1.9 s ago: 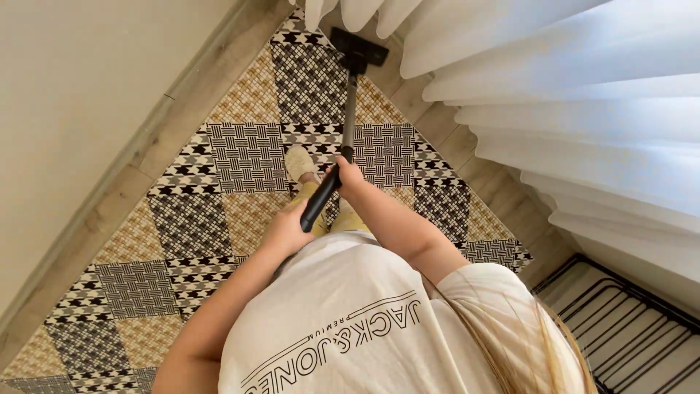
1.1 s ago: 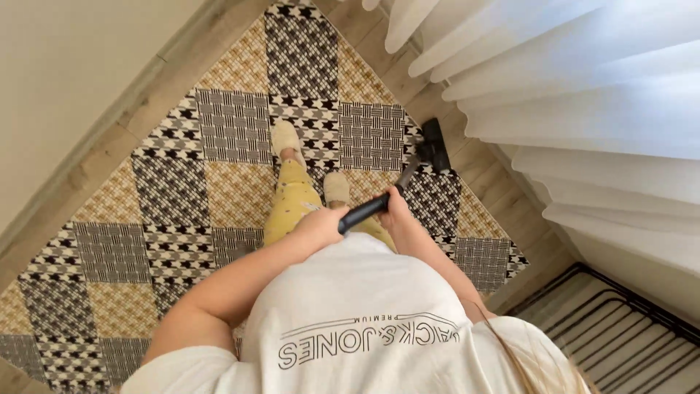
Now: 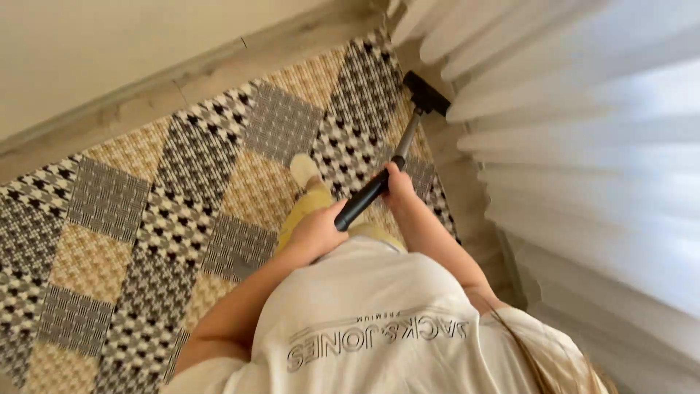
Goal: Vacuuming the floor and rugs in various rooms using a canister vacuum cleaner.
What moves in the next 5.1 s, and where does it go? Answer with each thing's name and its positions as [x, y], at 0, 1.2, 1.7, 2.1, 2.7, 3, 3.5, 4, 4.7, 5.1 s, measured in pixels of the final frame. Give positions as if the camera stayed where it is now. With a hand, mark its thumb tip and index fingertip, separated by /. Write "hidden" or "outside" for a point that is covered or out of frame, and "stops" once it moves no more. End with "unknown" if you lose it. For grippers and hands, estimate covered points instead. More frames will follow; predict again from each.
vacuum wand with black handle and floor head: [400, 155] [395, 49] [432, 23] [353, 47] [223, 93] [167, 107] [28, 136] outside outside outside
left hand: [345, 236]/[350, 203] [418, 126]/[401, 112] [461, 102]/[442, 95] [401, 114]/[381, 111] [229, 167]/[228, 164] [165, 184]/[170, 180] [2, 222]/[21, 216] outside outside outside
right hand: [387, 159]/[385, 164] [394, 80]/[409, 73] [430, 57]/[436, 55] [356, 79]/[366, 73] [229, 124]/[248, 111] [179, 141]/[203, 122] [51, 172]/[82, 153] outside outside outside

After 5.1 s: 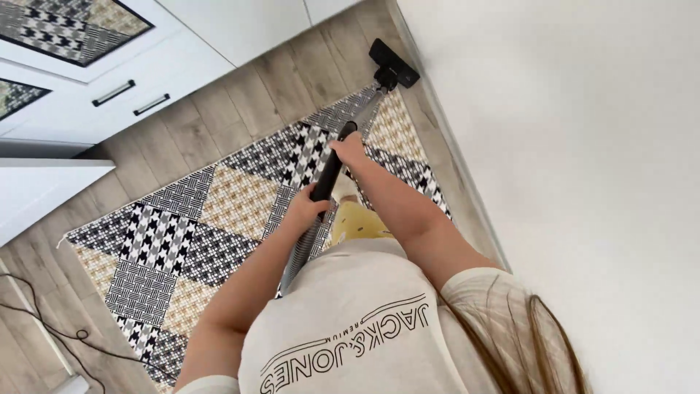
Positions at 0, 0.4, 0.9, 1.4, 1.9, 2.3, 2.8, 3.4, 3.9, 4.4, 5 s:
vacuum wand with black handle and floor head: [353, 125] [297, 107] [227, 175] [108, 229] [87, 233] [83, 221] [96, 222] outside outside outside outside
white door with black handle: [44, 192] [44, 192] [44, 192] [44, 192] [44, 192] outside [7, 216] [74, 345] stops
left hand: [331, 205]/[325, 192] [296, 185]/[287, 176] [244, 253]/[239, 248] [154, 289]/[149, 285] [125, 250]/[131, 254] [119, 245]/[130, 249] [132, 252]/[145, 255] [24, 260]/[38, 268] outside outside outside
right hand: [330, 141]/[349, 137] [287, 138]/[308, 124] [230, 210]/[246, 191] [139, 266]/[144, 240] outside outside outside [22, 259]/[29, 257] outside outside outside

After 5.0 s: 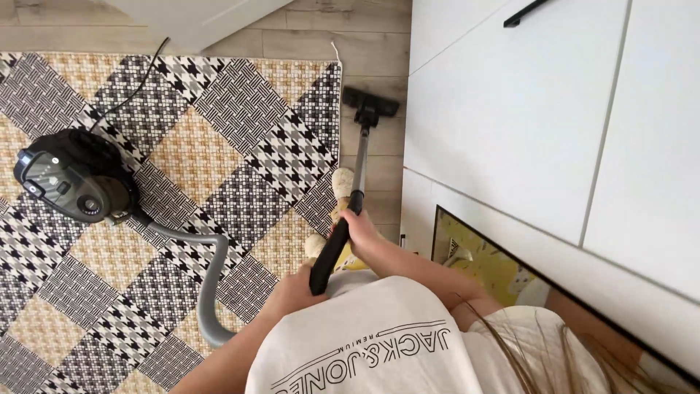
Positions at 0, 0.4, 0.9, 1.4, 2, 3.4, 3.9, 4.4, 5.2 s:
vacuum wand with black handle and floor head: [358, 190] [352, 205] [371, 69] [391, 82] [368, 205] outside outside outside outside
left hand: [325, 294]/[307, 278] [312, 329]/[299, 304] [376, 171]/[359, 164] [388, 181]/[371, 168] [332, 300]/[322, 277] outside outside outside outside
right hand: [342, 211]/[349, 212] [332, 227]/[340, 224] [364, 94]/[369, 95] [385, 105]/[390, 109] [356, 211]/[364, 214] outside outside outside outside/[6, 235]

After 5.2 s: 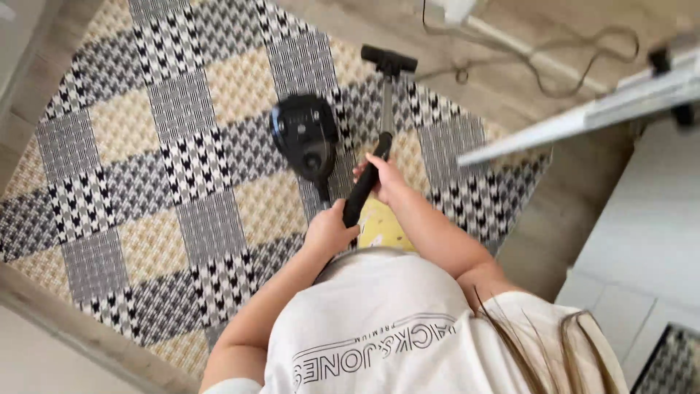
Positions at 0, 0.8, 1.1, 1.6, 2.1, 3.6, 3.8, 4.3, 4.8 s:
vacuum wand with black handle and floor head: [386, 134] [393, 40] outside outside outside [431, 31] [442, 85] [458, 199] [453, 239]
left hand: [356, 227]/[344, 212] [392, 117]/[382, 111] [380, 64]/[369, 64] [335, 10]/[328, 16] outside [453, 116]/[429, 113] [451, 178]/[419, 165] [471, 294]/[438, 274] [461, 331]/[441, 317]
right hand: [368, 153]/[368, 156] [380, 85]/[392, 80] [351, 52]/[369, 36] [312, 4]/outside outside [420, 46]/[413, 68] [422, 101]/[417, 112] [435, 208]/[434, 215] [428, 244]/[430, 250]

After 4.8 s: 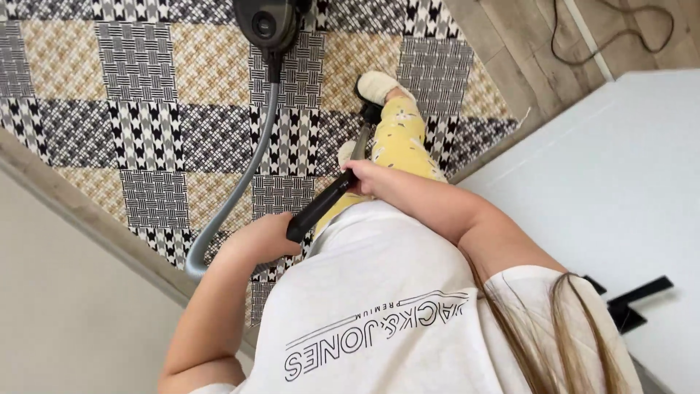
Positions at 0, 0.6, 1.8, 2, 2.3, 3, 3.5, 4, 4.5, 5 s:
vacuum wand with black handle and floor head: [354, 170] [344, 156] outside outside [103, 28] [182, 182] [167, 208] [134, 85] [193, 58] [174, 71]
left hand: [298, 253]/[291, 235] [297, 262]/[288, 249] outside [130, 25]/[130, 34] [161, 117]/[161, 125] [230, 251]/[234, 256] [208, 245]/[215, 247] [254, 139]/[243, 124] [262, 135]/[277, 141] [154, 144]/[174, 149]
right hand: [342, 167]/[341, 173] [338, 164]/[339, 170] [147, 21]/[156, 23] [202, 60]/[207, 61] [218, 76]/[221, 77] [235, 212]/[234, 207] [204, 224]/[210, 232] [199, 116]/[198, 112] [260, 127]/[263, 110] [213, 153]/[224, 145]

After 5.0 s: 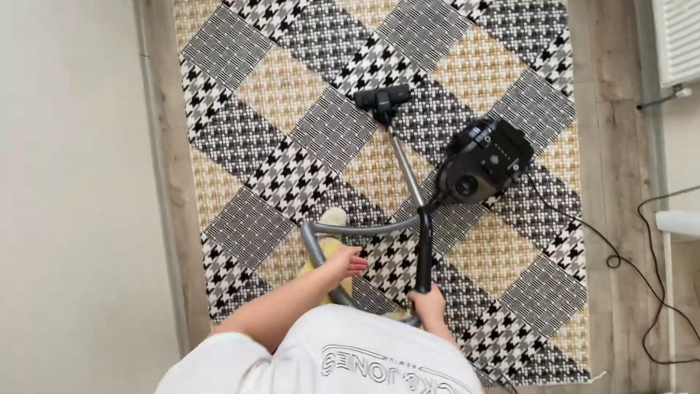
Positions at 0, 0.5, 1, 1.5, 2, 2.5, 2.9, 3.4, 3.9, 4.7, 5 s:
vacuum wand with black handle and floor head: [423, 210] [373, 59] [420, 225] [354, 282] [288, 121] outside outside outside outside outside outside
black vacuum canister: [485, 162] [485, 162] [485, 162] [469, 172] [447, 130] [483, 161] stops
left hand: [359, 245]/[365, 255] [267, 219]/[274, 222] [313, 278]/[321, 288] [370, 301]/[358, 293] [305, 137]/[305, 139] outside outside outside outside outside outside
right hand: [410, 293]/[418, 288] [349, 116]/[350, 118] [477, 348]/[488, 320] [358, 375]/[374, 362] [293, 200]/[303, 194] [204, 28]/[218, 26] outside outside outside outside outside

